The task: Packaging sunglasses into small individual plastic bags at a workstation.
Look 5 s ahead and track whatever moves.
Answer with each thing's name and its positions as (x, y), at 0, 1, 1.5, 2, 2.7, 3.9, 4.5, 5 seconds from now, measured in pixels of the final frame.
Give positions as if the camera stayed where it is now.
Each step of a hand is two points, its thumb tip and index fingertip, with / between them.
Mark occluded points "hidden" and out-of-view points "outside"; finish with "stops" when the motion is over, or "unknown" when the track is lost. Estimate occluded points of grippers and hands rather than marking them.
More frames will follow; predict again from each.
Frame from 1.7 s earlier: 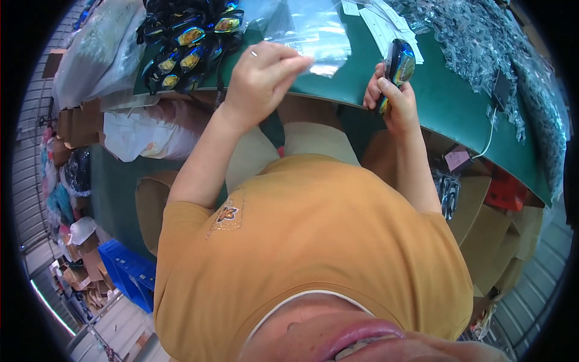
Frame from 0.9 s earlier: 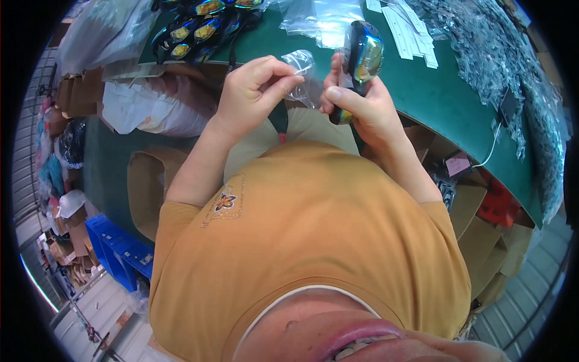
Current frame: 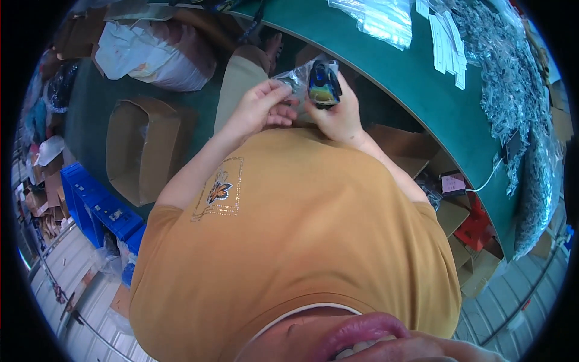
black goggles with mirrored lenses: (323, 84) (326, 112) (323, 105) (311, 99) (317, 91) (305, 92) (311, 123) (311, 121)
small clear plastic bag: (294, 81) (318, 79) (319, 76) (303, 76) (314, 79) (305, 89) (310, 126) (307, 121)
left hand: (288, 91)/(287, 87) (315, 96)/(315, 91) (309, 103)/(308, 96) (306, 80)/(317, 90) (302, 96)/(299, 83) (306, 100)/(298, 96) (301, 130)/(285, 122) (307, 102)/(302, 89)
right hand: (306, 101)/(314, 78) (322, 99)/(313, 108) (313, 112)/(311, 103) (317, 122)/(317, 107) (319, 112)/(321, 94) (310, 87)/(312, 84) (325, 97)/(313, 91) (317, 89)/(297, 106)

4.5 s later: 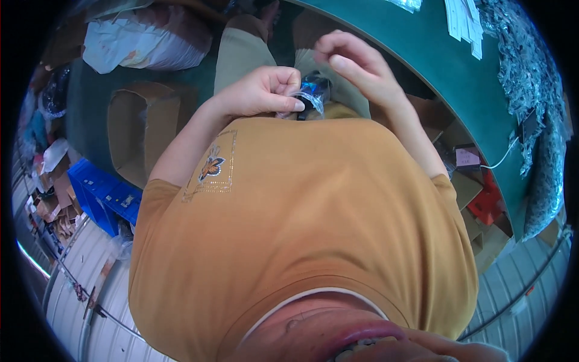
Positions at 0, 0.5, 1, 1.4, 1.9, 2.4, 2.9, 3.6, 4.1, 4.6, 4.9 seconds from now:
black goggles with mirrored lenses: (312, 93) (312, 91) (315, 78) (309, 85) (319, 88) (331, 87) (324, 78) (324, 79) (328, 79) stops
small clear plastic bag: (311, 96) (308, 91) (317, 80) (306, 85) (319, 86) (334, 81) (327, 76) (328, 74) (333, 74) stops
left hand: (301, 101)/(284, 93) (305, 70)/(299, 57) (314, 95)/(314, 87) (304, 77)/(303, 72) (315, 90)/(314, 86) (338, 80)/(333, 74) (324, 86)/(313, 78) (315, 67)/(308, 69) (321, 68)/(312, 68) stops
right hand: (326, 64)/(312, 58) (317, 56)/(297, 74) (321, 47)/(299, 60) (316, 56)/(297, 71) (321, 56)/(300, 67) (347, 79)/(349, 71) (352, 68)/(350, 65) (360, 66)/(348, 62) (356, 68)/(349, 67) stops

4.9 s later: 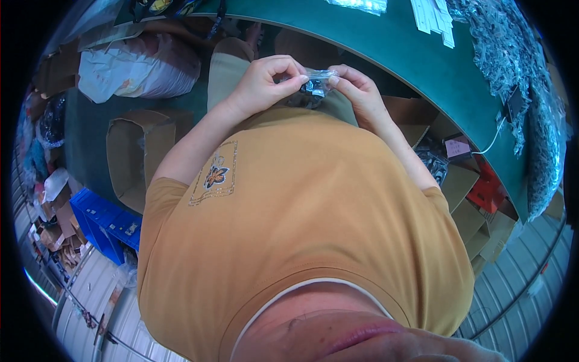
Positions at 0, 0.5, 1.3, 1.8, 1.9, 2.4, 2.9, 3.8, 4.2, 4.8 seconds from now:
black goggles with mirrored lenses: (312, 91) (313, 92) (311, 94) (304, 101) (306, 100) (308, 94) (304, 84) (300, 86) stops
small clear plastic bag: (315, 86) (314, 87) (311, 91) (302, 100) (303, 98) (307, 90) (307, 82) (304, 81) stops
left hand: (304, 81)/(296, 83) (305, 83)/(297, 84) (302, 84)/(295, 86) (283, 105)/(283, 98) (285, 101)/(287, 94) (310, 104)/(312, 88) (316, 97)/(317, 68) (310, 95)/(309, 66) stops
right hand: (332, 79)/(327, 77) (326, 80)/(322, 81) (314, 87)/(311, 85) (312, 107)/(307, 102) (316, 103)/(310, 98) (322, 94)/(318, 90) (326, 85)/(322, 77) (316, 86)/(315, 85) (313, 85)/(311, 85) (306, 79)/(305, 81)

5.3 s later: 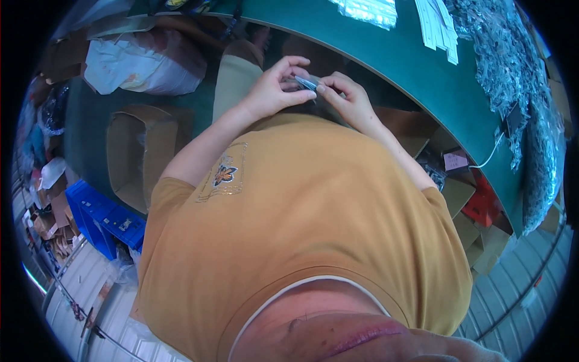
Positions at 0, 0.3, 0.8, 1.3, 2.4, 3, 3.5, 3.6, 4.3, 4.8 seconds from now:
black goggles with mirrored lenses: (299, 86) (314, 92) (318, 93) (318, 112) hidden hidden hidden hidden hidden hidden
small clear plastic bag: (303, 84) (314, 91) (318, 91) (318, 112) hidden hidden hidden hidden hidden hidden
left hand: (310, 96)/(307, 66) (307, 98)/(305, 92) (310, 110)/(308, 101) (310, 105)/(312, 99) (304, 103)/(302, 101) (263, 85)/(262, 83) (259, 75)/(258, 73) (256, 74)/(255, 72) unknown
right hand: (319, 90)/(319, 89) (321, 104)/(322, 99) (331, 110)/(327, 103) (331, 112)/(327, 104) (448, 133)/(450, 130) unknown

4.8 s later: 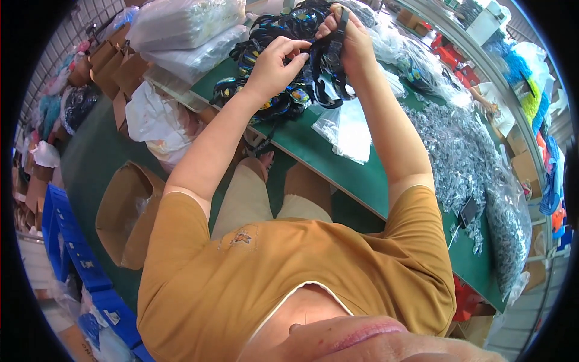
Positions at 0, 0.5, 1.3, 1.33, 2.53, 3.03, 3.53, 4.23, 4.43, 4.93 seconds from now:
black goggles with amber lenses: (330, 62) (338, 64) (388, 83) (386, 85) (288, 145) (297, 171) (298, 165) (308, 140) (305, 144) (295, 152)
black goggles with a long strap: (312, 71) (312, 72) (293, 84) (296, 90) (318, 108) stops
clear plastic insert: hidden hidden hidden hidden (385, 109) (377, 103) (380, 106) (309, 145) (308, 143) (300, 159)
left hand: (302, 56)/(306, 44) (317, 68)/(316, 55) (285, 49)/(284, 47) (289, 50)/(288, 47) (286, 136)/(290, 143) (297, 166)/(305, 169) (300, 158)/(308, 161) (309, 143)/(314, 139) (306, 147)/(309, 142) (293, 162)/(296, 151)
right hand: (338, 12)/(330, 11) (346, 27)/(337, 22) (411, 46)/(407, 44) (407, 48)/(403, 44) (349, 139)/(337, 128) (386, 110)/(391, 108) (391, 105)/(391, 104) (317, 149)/(319, 138) (317, 154)/(319, 148) (337, 180)/(333, 169)

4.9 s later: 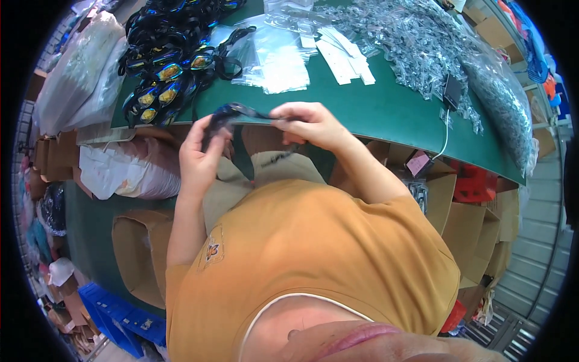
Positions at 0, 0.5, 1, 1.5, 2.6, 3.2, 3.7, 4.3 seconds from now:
black goggles with amber lenses: (219, 124) (256, 156) (250, 149) (258, 136) (262, 139) (251, 141) (243, 143) (250, 140)
clear plastic insert: (224, 129) (257, 152) (249, 147) (256, 134) (260, 137) (256, 146) (253, 155) (266, 155)
small clear accessory packet: hidden (375, 37) (377, 39) (259, 136) (261, 138) hidden hidden hidden
white paper card: hidden hidden hidden hidden (311, 102) (252, 130) (237, 132) (252, 137)
left hand: (224, 134)/(222, 121) (255, 154)/(261, 147) (247, 148)/(256, 142) (250, 132)/(262, 124) (262, 140)/(270, 134) (248, 134)/(259, 128) (237, 133)/(248, 122) (250, 141)/(256, 127)
right hand: (279, 126)/(270, 115) (371, 46)/(370, 41) (374, 39)/(376, 39) (273, 154)/(265, 149) (328, 122)/(329, 116) (264, 166)/(257, 157) (269, 139)/(262, 148) (251, 100)/(258, 91)

